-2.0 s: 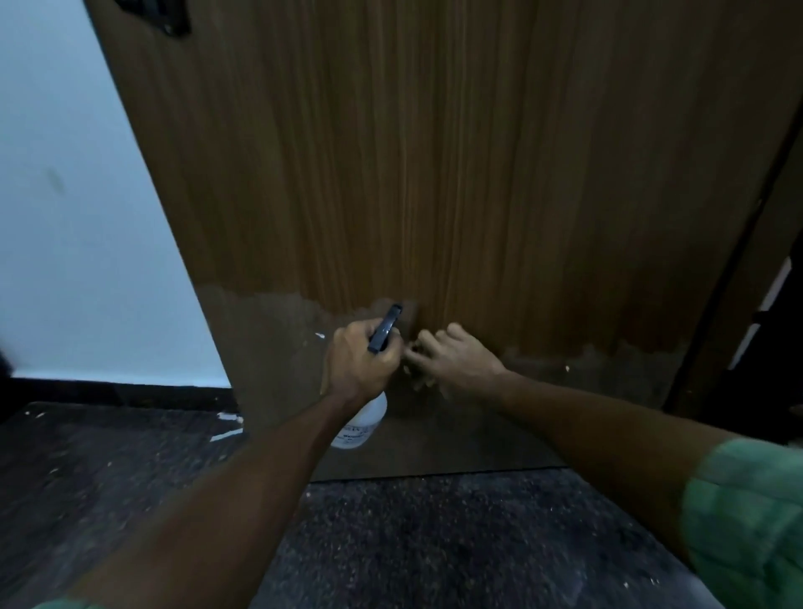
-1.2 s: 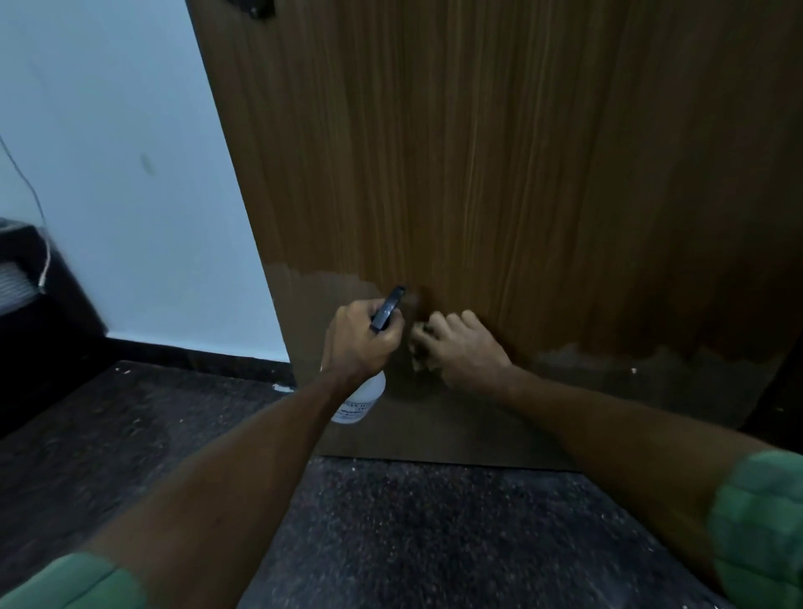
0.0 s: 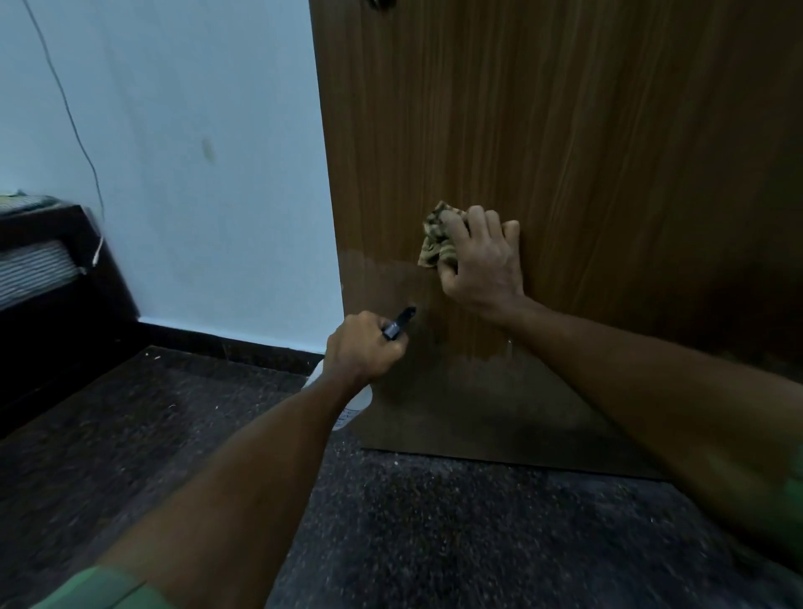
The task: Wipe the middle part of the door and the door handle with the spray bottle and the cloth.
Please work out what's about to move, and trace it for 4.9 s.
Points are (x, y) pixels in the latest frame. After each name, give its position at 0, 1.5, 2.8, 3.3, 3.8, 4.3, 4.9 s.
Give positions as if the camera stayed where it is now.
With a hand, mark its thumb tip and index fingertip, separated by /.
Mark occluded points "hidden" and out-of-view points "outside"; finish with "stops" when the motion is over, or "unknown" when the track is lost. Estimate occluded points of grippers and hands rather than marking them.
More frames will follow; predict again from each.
white spray bottle with black nozzle: (358, 372) (302, 377) (304, 419) (327, 408) (370, 404) (416, 402) (454, 395)
beige checked cloth: (439, 236) (346, 275) (351, 352) (389, 340) (419, 387) (460, 402) (504, 346)
left hand: (401, 335)/(389, 352) (326, 320)/(308, 346) (330, 366)/(316, 391) (352, 357)/(338, 382) (396, 357)/(383, 379) (442, 354)/(432, 375) (478, 350)/(468, 370)
right hand: (446, 261)/(451, 218) (373, 298)/(351, 259) (368, 369)/(349, 343) (403, 361)/(394, 330) (433, 400)/(427, 387) (473, 403)/(465, 400) (515, 358)/(504, 336)

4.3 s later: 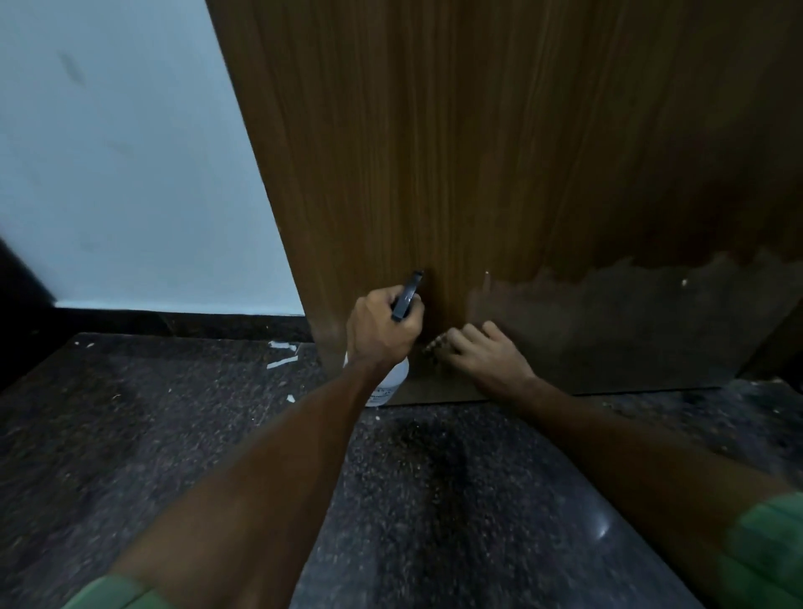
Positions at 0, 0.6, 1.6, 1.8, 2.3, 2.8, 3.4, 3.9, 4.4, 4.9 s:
white spray bottle with black nozzle: (389, 354) (432, 340) (530, 324) (541, 326) (571, 329) (615, 333) (668, 331) (692, 334) (723, 334) (717, 349)
beige checked cloth: (439, 347) (483, 278) (568, 267) (550, 340) (600, 305) (677, 258) (676, 318) (732, 292) outside (799, 278)
left hand: (413, 296)/(404, 322) (455, 286)/(446, 310) (558, 267)/(551, 292) (570, 272)/(559, 296) (599, 278)/(597, 299) (647, 284)/(644, 305) (700, 283)/(699, 304) (730, 289)/(724, 308) (777, 294)/(752, 312) (771, 316)/(749, 331)
right hand: (453, 346)/(444, 343) (497, 289)/(482, 266) (582, 283)/(567, 257) (586, 343)/(564, 340) (615, 314)/(598, 299) (687, 275)/(685, 244) (709, 330)/(684, 315) (748, 314)/(732, 280) outside outside

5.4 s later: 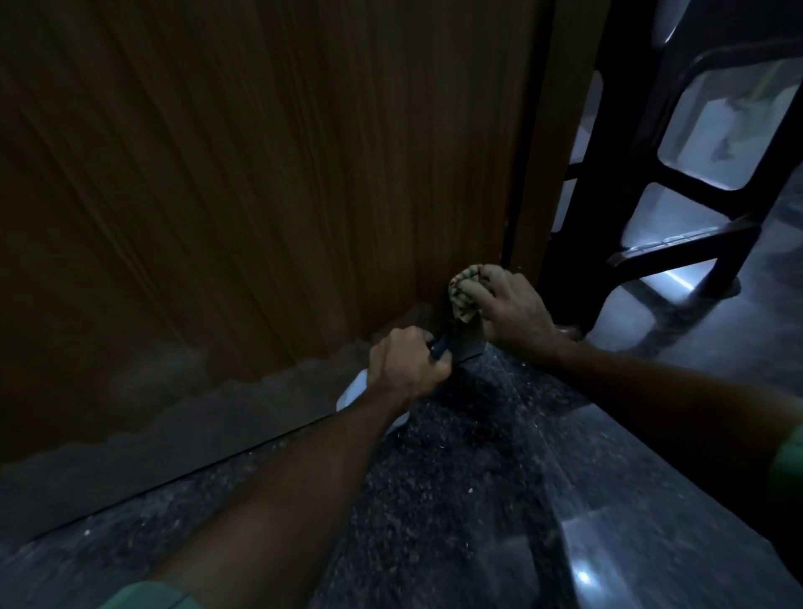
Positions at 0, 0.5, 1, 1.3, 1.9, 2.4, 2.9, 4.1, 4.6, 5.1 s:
white spray bottle with black nozzle: (386, 387) (387, 389) (377, 397) (370, 402) (334, 420) (282, 445) (219, 480) (102, 548) (39, 605) outside
beige checked cloth: (467, 291) (456, 319) (465, 320) (426, 306) (406, 366) (355, 360) (307, 355) (203, 393) (164, 420) (134, 402)
left hand: (443, 349)/(429, 361) (423, 344)/(407, 361) (414, 351)/(396, 369) (408, 354)/(392, 371) (369, 367)/(355, 385) (319, 385)/(302, 406) (268, 415)/(246, 435) (164, 463)/(140, 489) (120, 497)/(77, 541) (83, 522)/(34, 565)
right hand: (484, 308)/(468, 280) (470, 324)/(456, 310) (483, 325)/(462, 306) (441, 327)/(426, 298) (435, 381)/(400, 357) (384, 376)/(348, 352) (339, 372)/(299, 344) (233, 410)/(195, 380) (188, 422)/(171, 416) (187, 413)/(128, 382)

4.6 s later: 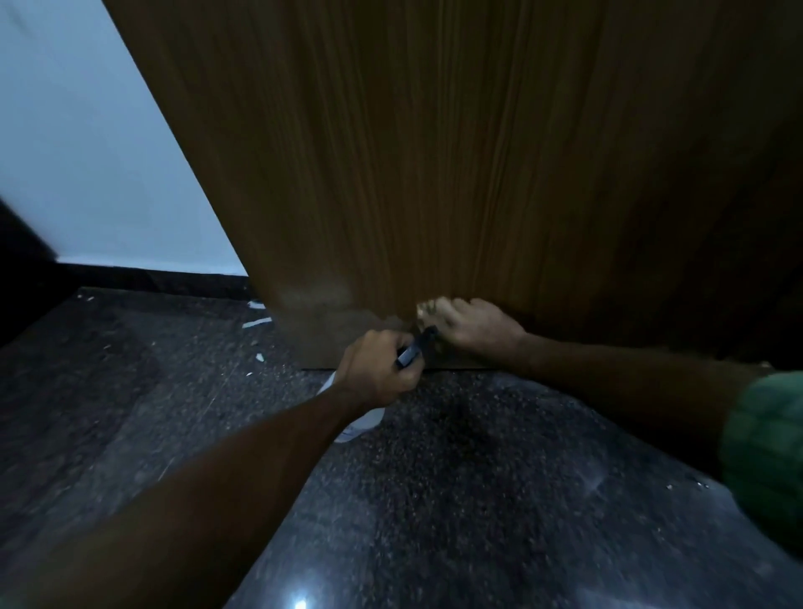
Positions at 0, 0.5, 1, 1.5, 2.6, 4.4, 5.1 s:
white spray bottle with black nozzle: (369, 398) (335, 413) (312, 398) (272, 399) (227, 418) (418, 372) (589, 359)
beige checked cloth: (430, 316) (430, 293) (373, 337) (340, 318) (298, 349) hidden (634, 365)
left hand: (416, 353)/(398, 369) (389, 361)/(367, 373) (361, 354)/(342, 368) (311, 345)/(294, 365) (266, 365)/(248, 382) (454, 328)/(441, 344) (637, 315)/(618, 329)
right hand: (449, 324)/(433, 316) (458, 315)/(432, 277) (392, 343)/(375, 331) (366, 329)/(341, 307) (326, 358)/(290, 335) unknown

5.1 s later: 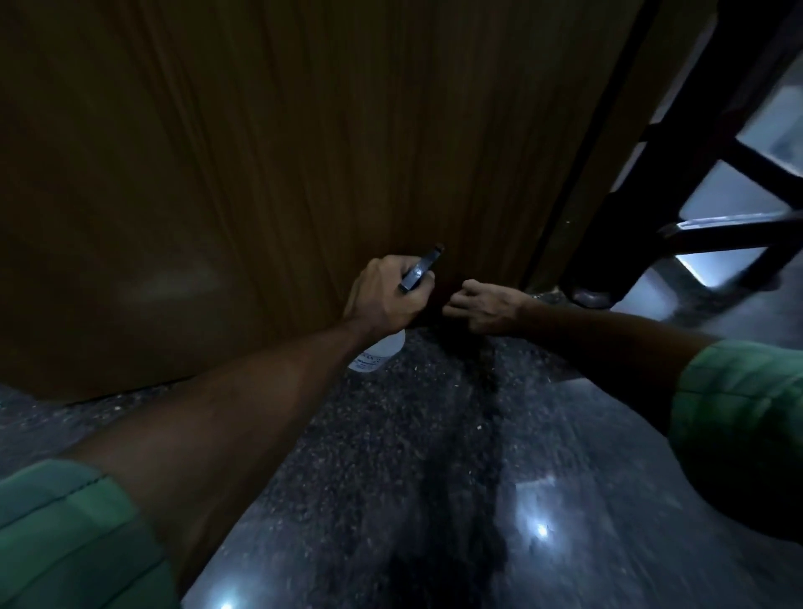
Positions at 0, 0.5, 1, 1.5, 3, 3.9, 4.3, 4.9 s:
white spray bottle with black nozzle: (385, 329) (413, 327) (352, 340) (130, 170) hidden hidden hidden hidden
beige checked cloth: (452, 316) (498, 310) (411, 304) (296, 139) hidden hidden hidden hidden
left hand: (427, 273)/(407, 292) (451, 276)/(432, 295) (391, 284)/(380, 304) (218, 59)/(192, 73) unknown
right hand: (480, 315)/(480, 315) (520, 307)/(525, 310) (419, 311)/(397, 297) (316, 182)/(279, 97) unknown

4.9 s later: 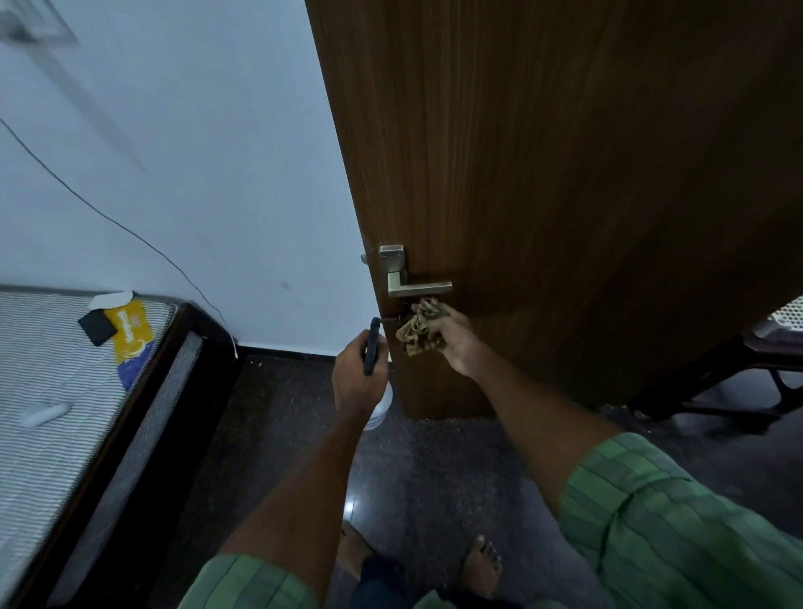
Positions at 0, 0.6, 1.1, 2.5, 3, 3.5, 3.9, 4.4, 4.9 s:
white spray bottle with black nozzle: (375, 385) (375, 380) (372, 385) (336, 356) (338, 360) (354, 354) (367, 356) (374, 355) (377, 363)
beige checked cloth: (422, 328) (411, 323) (427, 319) (380, 309) (382, 321) (422, 321) (434, 320) (455, 320) (433, 309)
left hand: (381, 339)/(385, 353) (388, 340)/(389, 341) (401, 345)/(397, 356) (358, 321)/(359, 331) (357, 324)/(356, 336) (374, 319)/(373, 331) (389, 321)/(389, 327) (398, 318)/(397, 325) (401, 325)/(399, 335)
right hand: (425, 338)/(417, 314) (406, 330)/(420, 315) (427, 333)/(443, 309) (376, 319)/(389, 305) (376, 328)/(386, 323) (428, 329)/(440, 316) (450, 323)/(456, 309) (458, 319)/(464, 310) (435, 325)/(435, 303)

